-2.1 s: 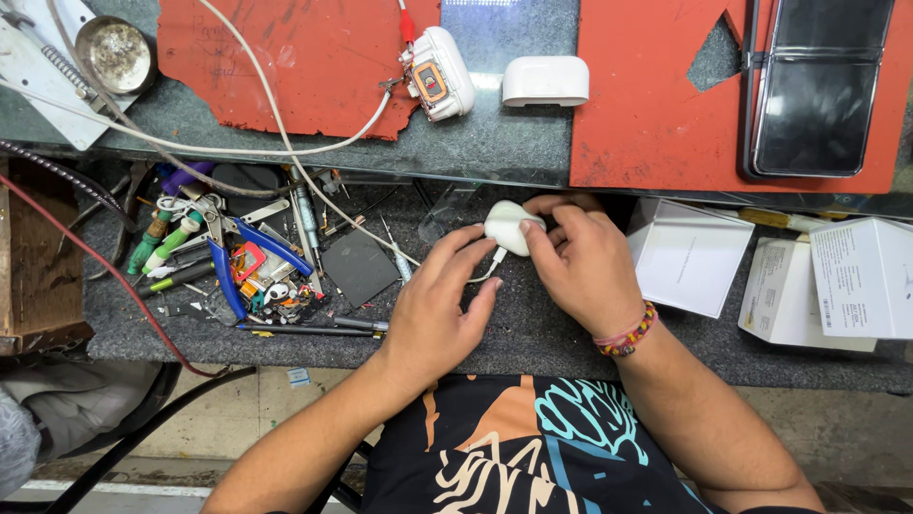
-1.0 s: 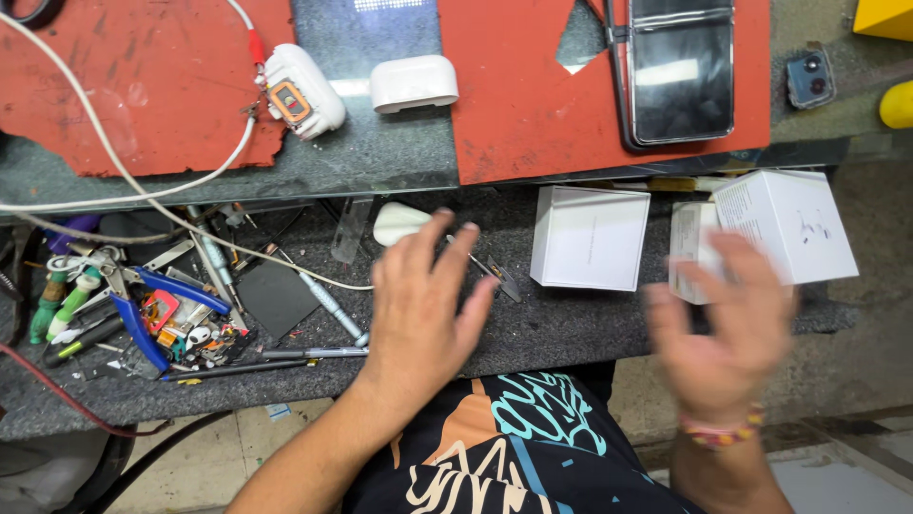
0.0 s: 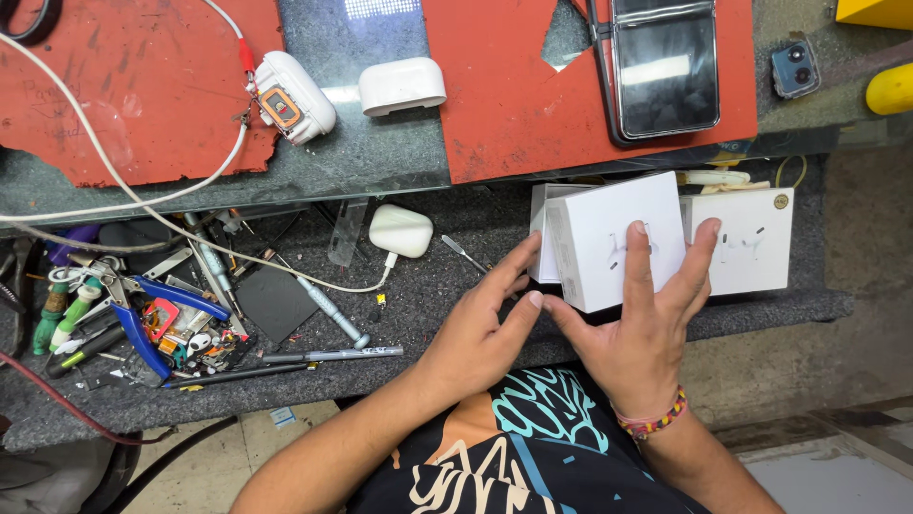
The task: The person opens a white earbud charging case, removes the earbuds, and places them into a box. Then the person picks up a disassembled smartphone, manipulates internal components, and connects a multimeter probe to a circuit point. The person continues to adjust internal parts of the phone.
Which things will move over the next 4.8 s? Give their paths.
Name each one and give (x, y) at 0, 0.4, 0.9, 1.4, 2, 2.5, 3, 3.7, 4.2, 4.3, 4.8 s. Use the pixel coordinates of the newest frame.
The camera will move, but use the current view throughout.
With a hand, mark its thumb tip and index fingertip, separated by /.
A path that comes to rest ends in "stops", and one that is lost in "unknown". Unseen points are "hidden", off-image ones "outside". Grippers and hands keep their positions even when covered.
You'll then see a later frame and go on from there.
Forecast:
white earbud charging case: (401, 231) (401, 231) (401, 231) (401, 231) (401, 231) (401, 231) (408, 234) (277, 263) (293, 268) (303, 270) (300, 273)
white earbud box lid: (616, 240) (622, 253) (608, 250) (600, 250) (600, 250) (624, 233) (684, 236) (699, 235) stops
white earbud box with gold sticker: (742, 241) (742, 241) (742, 241) (735, 250) (655, 268) (649, 302) (774, 267) (782, 246) (743, 253) stops
metal scalpel: (465, 256) (465, 256) (465, 256) (465, 256) (465, 256) (465, 256) (465, 256) (465, 256) (465, 267) (479, 263) (537, 240)
white charging cable: (207, 243) (207, 243) (207, 243) (207, 243) (207, 243) (207, 243) (207, 243) (79, 264) (91, 271) (98, 273) (119, 279)
left hand: (536, 300)/(532, 237) (552, 320)/(553, 256) (567, 328)/(548, 249) (567, 326)/(538, 248) (552, 329)/(548, 250) (548, 340)/(565, 253) (436, 269)/(438, 218) (266, 295)/(298, 245) (283, 305)/(313, 268) (284, 308)/(323, 270) (416, 341)/(441, 308)
right hand: (550, 305)/(639, 227) (572, 305)/(645, 239) (563, 322)/(618, 246) (698, 268)/(795, 221) (679, 270)/(700, 219) (682, 312)/(686, 229) (821, 267)/(806, 228) (825, 254)/(835, 223) (479, 298)/(486, 264) (488, 277)/(490, 264) (554, 258)/(566, 256)

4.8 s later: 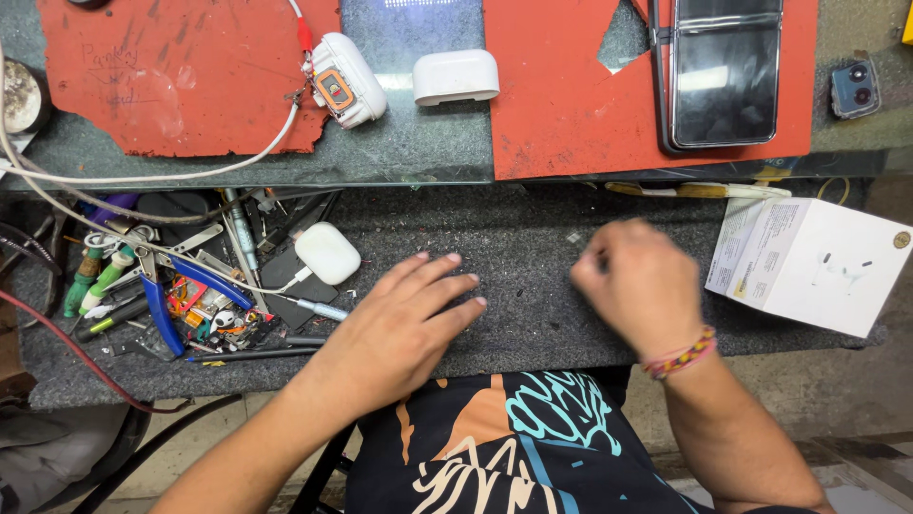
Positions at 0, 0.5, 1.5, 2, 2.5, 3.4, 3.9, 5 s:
metal scalpel: (573, 241) (627, 226) stops
left hand: (451, 329)/(479, 299) (517, 355)/(534, 330) (515, 332)/(525, 309) (517, 323)/(528, 304) (500, 315)/(506, 284) (500, 316)/(513, 310) (502, 317)/(507, 308) (507, 322)/(514, 308)
right hand: (591, 258)/(603, 257) (577, 61)/(588, 18) unknown

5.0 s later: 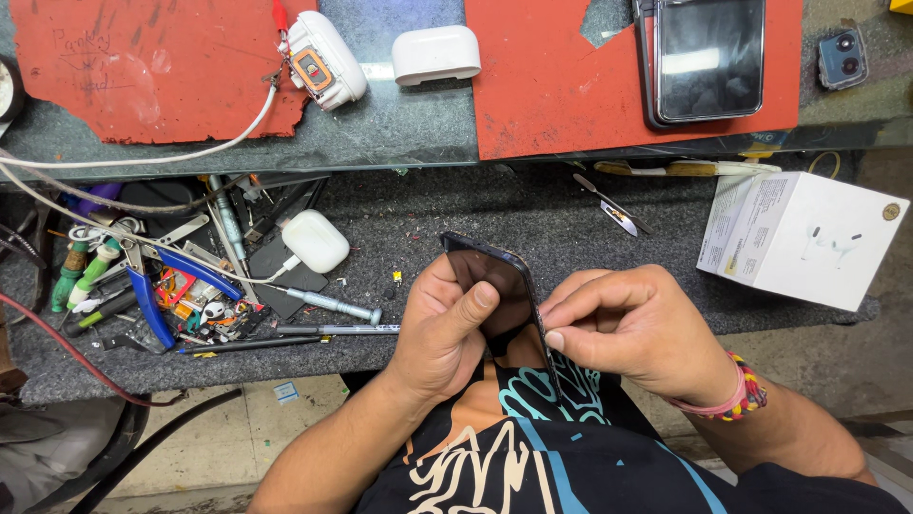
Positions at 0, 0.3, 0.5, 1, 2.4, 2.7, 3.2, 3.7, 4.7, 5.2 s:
disassembled smartphone: (502, 307) (504, 309) (504, 309) (497, 303) (491, 321) (494, 322) (495, 328) (460, 351) (490, 334) (494, 338)
left hand: (487, 292)/(495, 280) (486, 293)/(492, 284) (486, 293)/(491, 283) (477, 285)/(487, 267) (490, 316)/(491, 302) (493, 314)/(494, 302) (473, 323)/(478, 303) (388, 303)/(500, 200) (443, 284)/(502, 229) (429, 274)/(512, 240)
right hand: (557, 340)/(552, 332) (559, 345)/(551, 334) (558, 346)/(550, 334) (547, 365)/(546, 322) (548, 355)/(541, 353) (548, 356)/(545, 355) (546, 358)/(530, 341) (505, 405)/(483, 333) (518, 377)/(504, 366) (550, 317)/(558, 275)

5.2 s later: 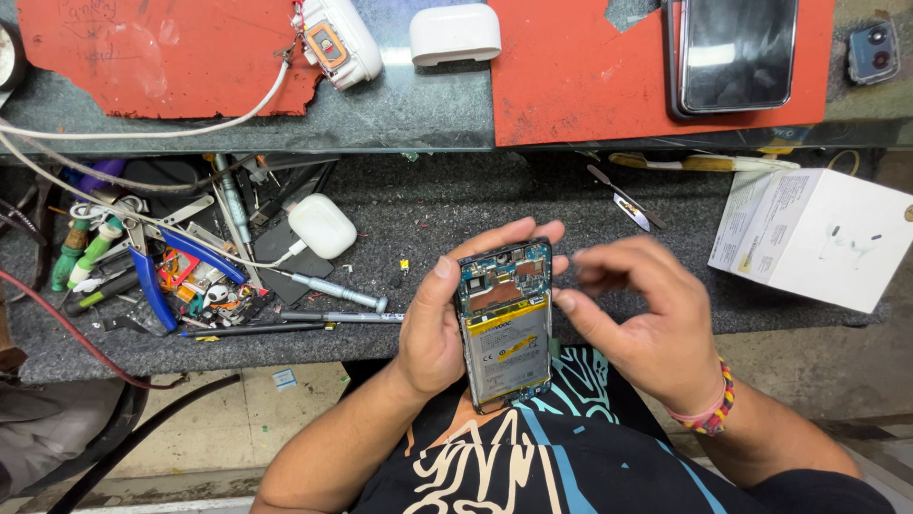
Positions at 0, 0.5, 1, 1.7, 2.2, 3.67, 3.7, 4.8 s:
disassembled smartphone: (506, 324) (511, 326) (514, 328) (515, 337) (514, 334) outside outside (77, 350)
red cable with white plug: (71, 328) (71, 328) (71, 328) (71, 328) (71, 328) (71, 328) outside outside
left hand: (443, 257)/(527, 225) (467, 274)/(539, 229) (472, 280)/(540, 234) (482, 297)/(536, 251) (506, 292)/(537, 238) outside outside outside
right hand: (562, 306)/(573, 264) (522, 317)/(512, 270) (527, 312)/(520, 268) (541, 316)/(517, 285) (547, 301)/(552, 243) (276, 392)/(248, 386) (255, 396)/(225, 392) (360, 381)/(324, 373)

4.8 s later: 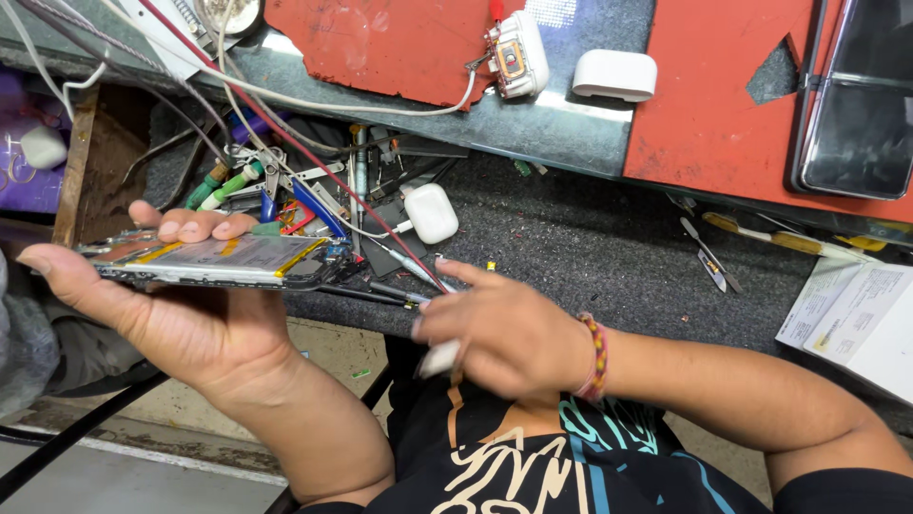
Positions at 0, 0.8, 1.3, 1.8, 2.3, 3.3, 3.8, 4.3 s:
disassembled smartphone: (221, 258) (275, 246) (293, 241) (307, 239) (320, 236) (351, 218) stops
red cable with white plug: (325, 171) (368, 130) (392, 127) (402, 127) (409, 127) (395, 133) stops
left hand: (31, 278)/(151, 244) (138, 230)/(222, 210) (161, 217)/(234, 192) (177, 212)/(240, 190) (204, 207)/(256, 190) (247, 197)/(284, 189) (252, 195)/(287, 185) (253, 193)/(289, 186)
right hand: (457, 350)/(428, 334) (436, 284)/(433, 268) (456, 283)/(456, 268) (461, 285)/(461, 270) (466, 279)/(467, 267) (478, 258)/(473, 234) stops

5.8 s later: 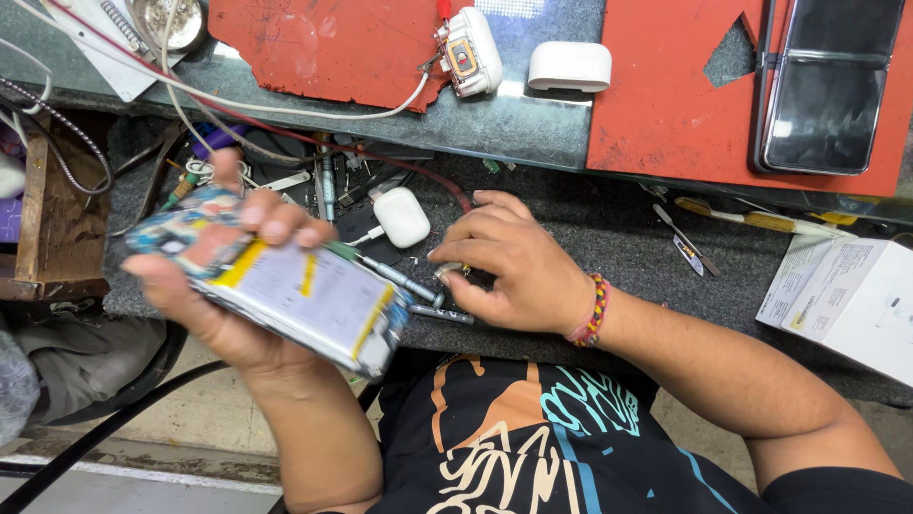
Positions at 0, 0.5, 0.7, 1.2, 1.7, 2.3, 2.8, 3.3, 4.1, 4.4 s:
disassembled smartphone: (278, 284) (489, 311) (517, 300) (546, 314) (557, 320) (566, 323) (574, 326) stops
red cable with white plug: (342, 148) (380, 161) stops
left hand: (127, 284)/(229, 193) (436, 269)/(509, 180) (476, 251)/(530, 184) (547, 278)/(570, 213) (560, 309)/(590, 232) (555, 345)/(594, 238) (559, 353)/(599, 253) (558, 356)/(595, 261) stops
right hand: (453, 281)/(441, 261) (538, 335)/(513, 335) (561, 344)/(537, 331) (609, 325)/(621, 303) (589, 318)/(597, 298) (591, 320)/(601, 306) (607, 299)/(622, 255) (591, 299)/(592, 267) (589, 297)/(599, 266) (591, 291)/(603, 267)

